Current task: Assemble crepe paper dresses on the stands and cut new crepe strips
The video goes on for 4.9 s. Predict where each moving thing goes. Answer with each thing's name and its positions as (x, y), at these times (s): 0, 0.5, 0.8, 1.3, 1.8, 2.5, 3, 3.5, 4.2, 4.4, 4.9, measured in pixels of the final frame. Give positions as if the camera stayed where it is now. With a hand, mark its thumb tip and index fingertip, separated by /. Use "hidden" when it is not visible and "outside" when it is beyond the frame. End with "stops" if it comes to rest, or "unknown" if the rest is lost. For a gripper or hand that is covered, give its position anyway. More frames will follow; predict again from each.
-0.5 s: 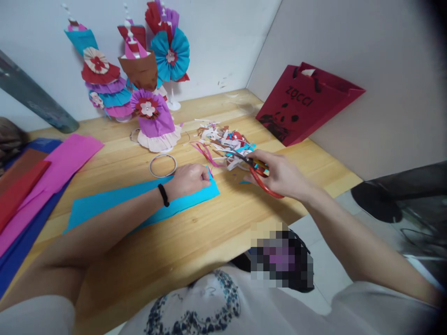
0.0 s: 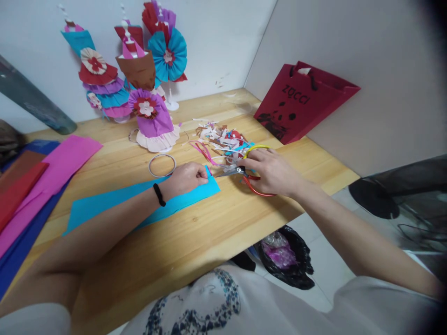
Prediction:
scissors with red and yellow handles: (243, 170) (237, 172) (233, 174) (224, 175) (222, 175) (221, 175) (222, 175) (222, 177) (218, 176) stops
right hand: (242, 176)/(234, 165) (238, 173)/(231, 168) (235, 174)/(227, 169) (226, 176)/(217, 166) (224, 173)/(215, 169) (222, 175)/(214, 170) (224, 175)/(214, 168) (223, 174)/(214, 172) (217, 176)/(212, 171) stops

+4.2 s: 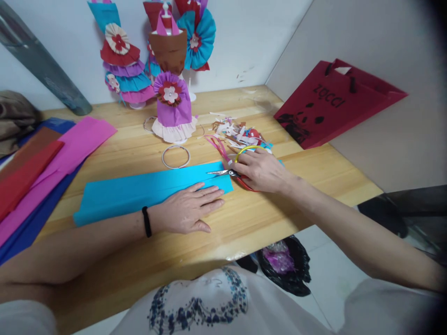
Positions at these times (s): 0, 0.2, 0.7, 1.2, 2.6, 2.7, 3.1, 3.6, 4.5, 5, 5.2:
scissors with red and yellow handles: (234, 173) (230, 173) (231, 174) (230, 175) (241, 213) (239, 216) (236, 214) (228, 225) stops
left hand: (210, 233)/(223, 204) (211, 233)/(222, 203) (212, 233)/(223, 204) (190, 191)/(201, 187) (168, 184)/(162, 191) (167, 184)/(163, 190) (169, 185)/(163, 190) (177, 214)/(187, 195) (142, 198)/(142, 193) (117, 205)/(109, 205) (114, 203)/(112, 203)
right hand: (233, 173)/(227, 167) (231, 171)/(225, 166) (233, 172)/(226, 167) (232, 172)/(227, 167) (245, 209)/(230, 201) (243, 211)/(228, 202) (237, 209)/(228, 203) (190, 227)/(181, 195) (207, 188)/(195, 183) (192, 188)/(190, 188) (192, 185)/(192, 188)

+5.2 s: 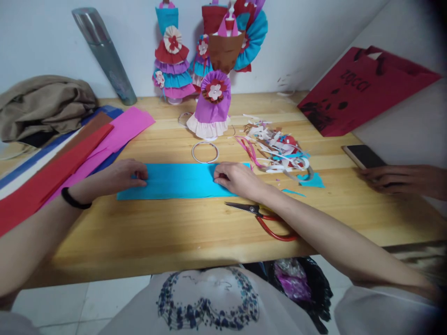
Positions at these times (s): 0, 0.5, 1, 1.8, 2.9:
left hand: (148, 182)/(145, 182) (158, 180)/(159, 179) (189, 223)/(202, 192) (186, 210)/(194, 182) (134, 179)/(126, 177)
right hand: (217, 179)/(217, 182) (212, 182)/(215, 181) (224, 213)/(207, 196) (230, 206)/(214, 186) (230, 182)/(222, 172)

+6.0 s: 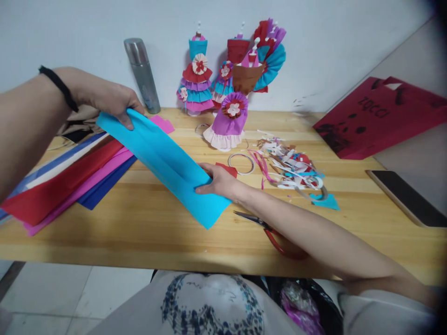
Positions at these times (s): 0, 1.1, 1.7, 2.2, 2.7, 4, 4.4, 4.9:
scissors with red and yellow handles: (266, 225) (266, 225) (266, 225) (270, 226) (285, 238) (257, 225) (256, 224) (240, 209)
turquoise crepe paper sheet: (168, 164) (195, 173) (194, 173) (197, 171) stops
left hand: (131, 125)/(138, 122) (178, 169)/(184, 189) (196, 172)/(199, 169) (204, 179)/(205, 169) (201, 176)/(203, 167) (205, 173)/(208, 169) stops
right hand: (193, 193)/(186, 166) (199, 189)/(195, 176) (196, 183)/(193, 172) (281, 233)/(265, 216) (311, 261)/(266, 230) (279, 215)/(252, 237) (276, 215)/(249, 235) (247, 203)/(232, 218)

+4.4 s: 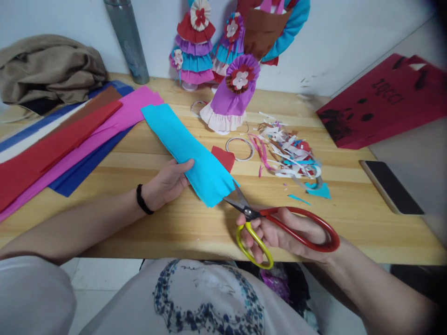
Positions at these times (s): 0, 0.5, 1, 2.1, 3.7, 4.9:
scissors with red and yellow handles: (254, 217) (237, 199) (232, 196) (227, 196) (221, 190) (224, 197)
left hand: (200, 159)/(203, 155) (201, 159)/(205, 156) (209, 173)/(213, 164) (202, 166)/(206, 165) unknown
right hand: (278, 207)/(245, 226) (246, 193)/(227, 208) (241, 193)/(228, 222) (231, 190)/(228, 220) (225, 183)/(223, 204) (233, 192)/(227, 212)

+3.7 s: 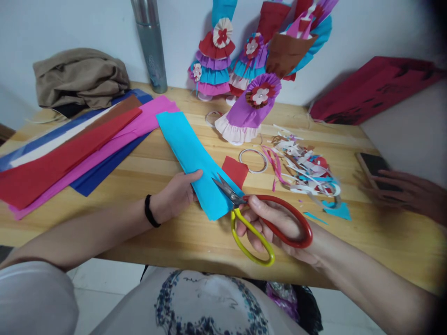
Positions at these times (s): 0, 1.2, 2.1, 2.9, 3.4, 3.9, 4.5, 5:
scissors with red and yellow handles: (242, 205) (244, 212) (239, 200) (235, 200) (232, 200) (230, 200) (231, 198) (228, 195)
right hand: (246, 198)/(240, 218) (253, 207)/(244, 226) (241, 195)/(243, 219) (246, 194)/(241, 213) (241, 195)/(235, 220) (239, 193)/(232, 222) (243, 189)/(236, 212) (235, 189)/(232, 209)

